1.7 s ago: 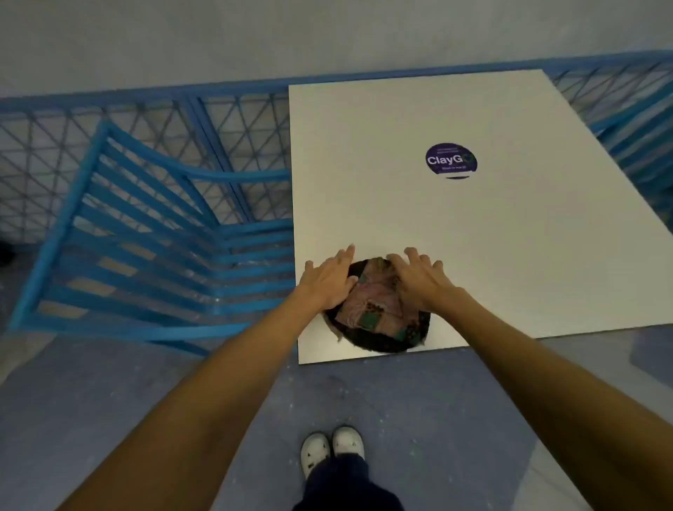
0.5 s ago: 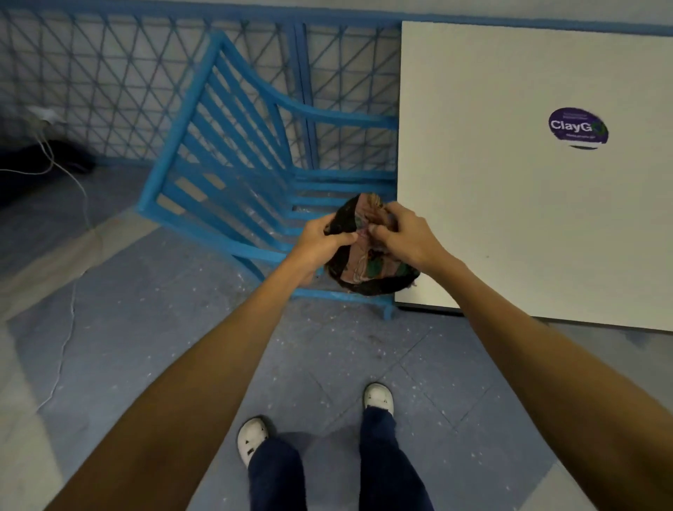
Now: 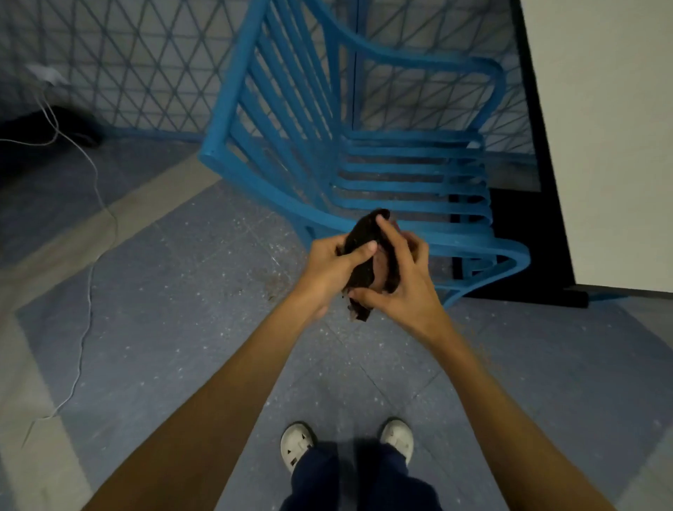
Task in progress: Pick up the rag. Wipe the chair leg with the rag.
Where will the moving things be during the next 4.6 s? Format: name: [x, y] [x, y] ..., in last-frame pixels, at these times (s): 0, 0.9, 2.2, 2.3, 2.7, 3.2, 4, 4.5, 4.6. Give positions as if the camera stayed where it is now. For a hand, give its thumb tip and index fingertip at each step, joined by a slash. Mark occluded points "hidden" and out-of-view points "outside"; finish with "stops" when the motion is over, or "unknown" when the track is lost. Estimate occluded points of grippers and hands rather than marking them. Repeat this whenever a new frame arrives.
dark patchwork rag: [370, 263] [364, 305] [347, 283] [351, 285] [332, 283] [338, 284] [329, 284] [346, 282] [338, 283]
left hand: [375, 247]/[378, 245] [345, 282]/[347, 286] [323, 267]/[319, 255] [322, 267]/[319, 256] [323, 267]/[319, 256] [322, 268]/[320, 256] [323, 268]/[319, 259] [321, 270]/[311, 270] [333, 285]/[324, 294]
right hand: [351, 294]/[383, 217] [357, 296]/[353, 277] [344, 284]/[338, 268] [348, 280]/[343, 268] [322, 286]/[325, 264] [330, 264]/[337, 260] [327, 279]/[331, 268] [345, 272]/[352, 263] [335, 281]/[339, 269]

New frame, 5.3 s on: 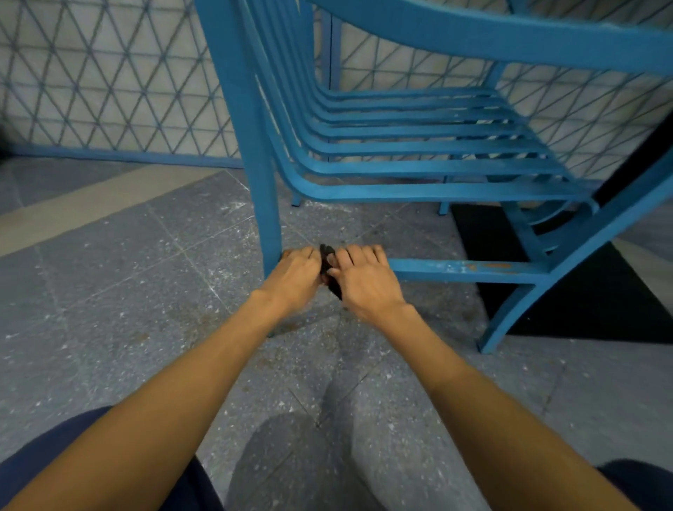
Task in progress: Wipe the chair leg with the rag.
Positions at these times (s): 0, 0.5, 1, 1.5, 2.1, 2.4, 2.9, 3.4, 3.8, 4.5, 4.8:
dark patchwork rag: [334, 272] [382, 287] [431, 283] [428, 275] [432, 274] [474, 258] [497, 283] [504, 297] [511, 284] [499, 271] [402, 265]
left hand: [319, 271]/[316, 261] [327, 272]/[325, 255] [329, 272]/[324, 258] [337, 264]/[328, 247] [391, 270]/[374, 263] [392, 269]/[373, 263] [394, 271]/[374, 264] [394, 271]/[373, 264] [396, 270]/[375, 265] [399, 269]/[378, 266] [381, 266]/[367, 259]
right hand: [330, 267]/[340, 259] [369, 252]/[377, 249] [431, 258]/[444, 268] [420, 257]/[424, 253] [433, 274]/[435, 264] [468, 258]/[475, 265] [501, 262]/[507, 265] [489, 246]/[500, 268] [515, 291]/[512, 269] [494, 276]/[495, 259] [405, 279]/[405, 255]

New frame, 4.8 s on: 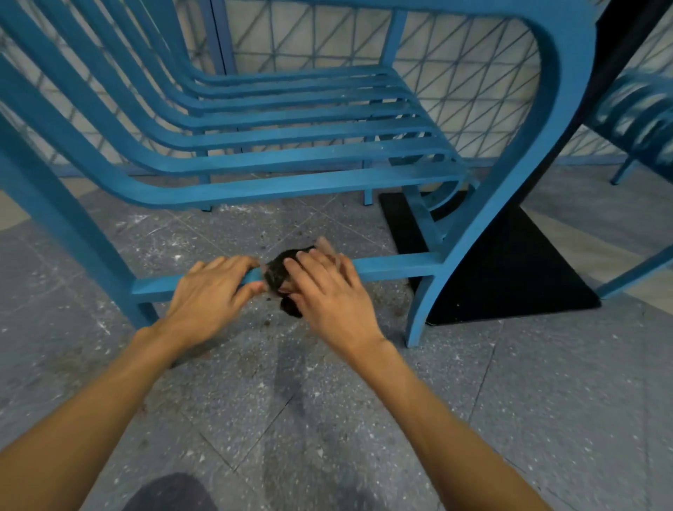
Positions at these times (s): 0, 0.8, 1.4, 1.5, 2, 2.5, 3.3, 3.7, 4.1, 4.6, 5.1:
dark patchwork rag: [293, 276] [372, 259] [389, 263] [389, 259] [382, 269] [376, 266] [392, 260] [434, 327] [392, 279] [389, 274] [385, 262]
left hand: [263, 282]/[255, 273] [255, 272]/[243, 268] [256, 274]/[243, 269] [258, 274]/[245, 268] [258, 274]/[244, 270] [257, 272]/[244, 269] [264, 270]/[251, 269] [284, 264]/[279, 251] [340, 261]/[330, 257] stops
right hand: [296, 292]/[297, 264] [389, 273]/[379, 240] [398, 272]/[397, 240] [396, 240]/[400, 236] [397, 253]/[401, 262] [380, 255]/[388, 253] [389, 264]/[393, 240] [450, 310]/[459, 282] [394, 286]/[408, 250] [391, 283]/[403, 249] [390, 280]/[403, 245]

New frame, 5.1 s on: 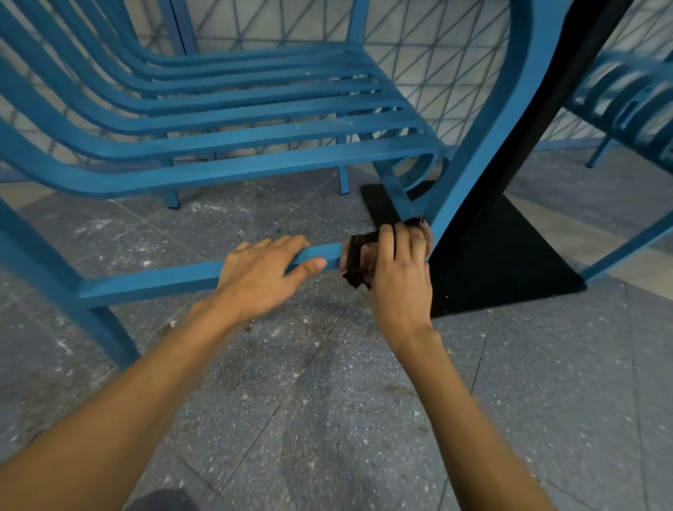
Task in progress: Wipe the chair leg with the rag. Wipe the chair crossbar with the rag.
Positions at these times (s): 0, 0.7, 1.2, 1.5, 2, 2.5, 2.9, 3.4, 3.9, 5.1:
dark patchwork rag: [370, 257] [349, 262] [297, 276] [300, 280] [132, 290] [110, 306] [189, 300] [177, 305] [334, 271] [393, 276]
left hand: [323, 258]/[310, 255] [208, 284]/[207, 258] [180, 291]/[180, 264] [133, 302]/[151, 268] [24, 319]/[56, 273] [37, 331]/[73, 277] [10, 350]/[50, 275] [84, 341]/[114, 313] [243, 253]/[253, 231] [387, 231]/[379, 241]
right hand: [377, 277]/[388, 238] [357, 243]/[375, 259] [294, 272]/[299, 242] [283, 273]/[289, 236] [151, 325]/[120, 278] [100, 307]/[102, 268] [186, 294]/[172, 257] [182, 287]/[149, 264] [331, 267]/[340, 237] [410, 264]/[446, 236]

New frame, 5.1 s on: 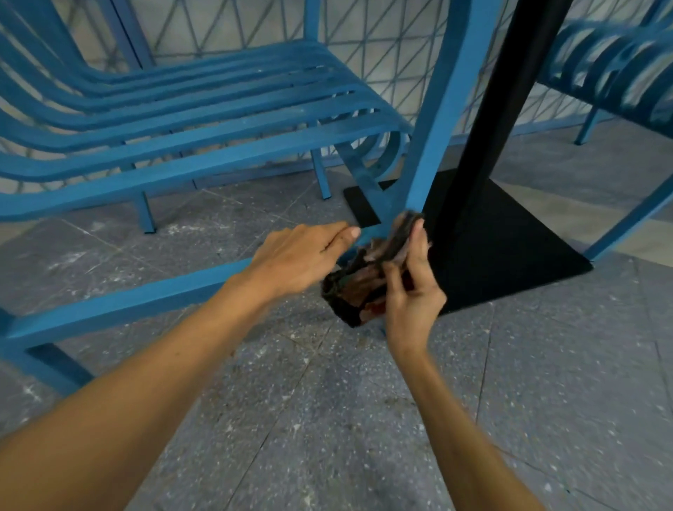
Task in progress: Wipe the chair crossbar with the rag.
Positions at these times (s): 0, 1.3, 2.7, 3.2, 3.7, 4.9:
dark patchwork rag: [370, 276] [364, 364] [387, 363] [304, 338] [354, 345] [361, 360]
left hand: [355, 226]/[352, 240] [337, 277]/[310, 286] [358, 348]/[353, 339] [311, 335]/[313, 327] [356, 351]/[365, 336] [365, 372]/[373, 364]
right hand: [387, 262]/[422, 225] [366, 343]/[367, 341] [382, 339]/[385, 321] [417, 295]/[395, 286] [371, 297]/[364, 271] [381, 298]/[376, 270]

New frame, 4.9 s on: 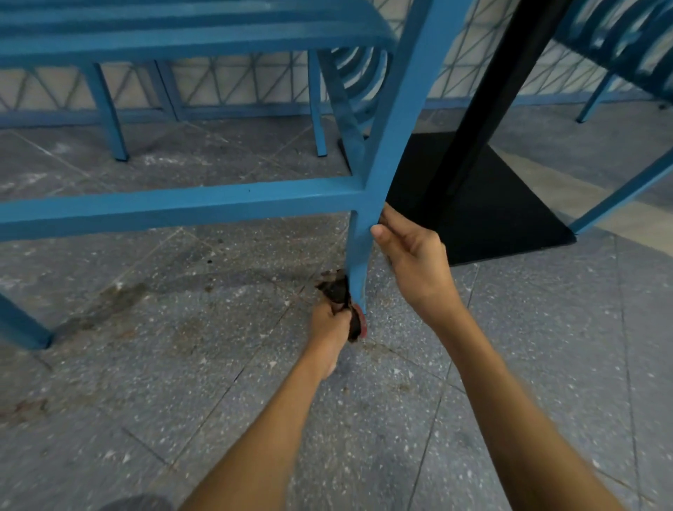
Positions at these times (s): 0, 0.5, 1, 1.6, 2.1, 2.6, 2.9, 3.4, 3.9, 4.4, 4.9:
dark patchwork rag: [343, 303] [386, 358] [349, 290] [367, 243] [365, 271] [353, 310] [363, 316] [369, 311] [361, 324] [371, 306] [371, 300]
left hand: [346, 315]/[354, 308] [352, 338]/[365, 312] [308, 241]/[324, 236] [317, 212]/[336, 215] [323, 217]/[344, 220] [359, 249]/[364, 226] [364, 247]/[365, 230] [362, 248]/[362, 230] [362, 247]/[359, 228] [358, 248]/[359, 230] [361, 250]/[368, 231]
right hand: [373, 229]/[370, 201] [401, 322]/[394, 312] [334, 293]/[375, 262] [349, 237]/[388, 209] [358, 256]/[359, 244] [338, 303]/[355, 281] [354, 318]/[358, 283] [368, 306]/[372, 306] [361, 313]/[364, 316] [378, 293]/[370, 295] [377, 290]/[364, 292]

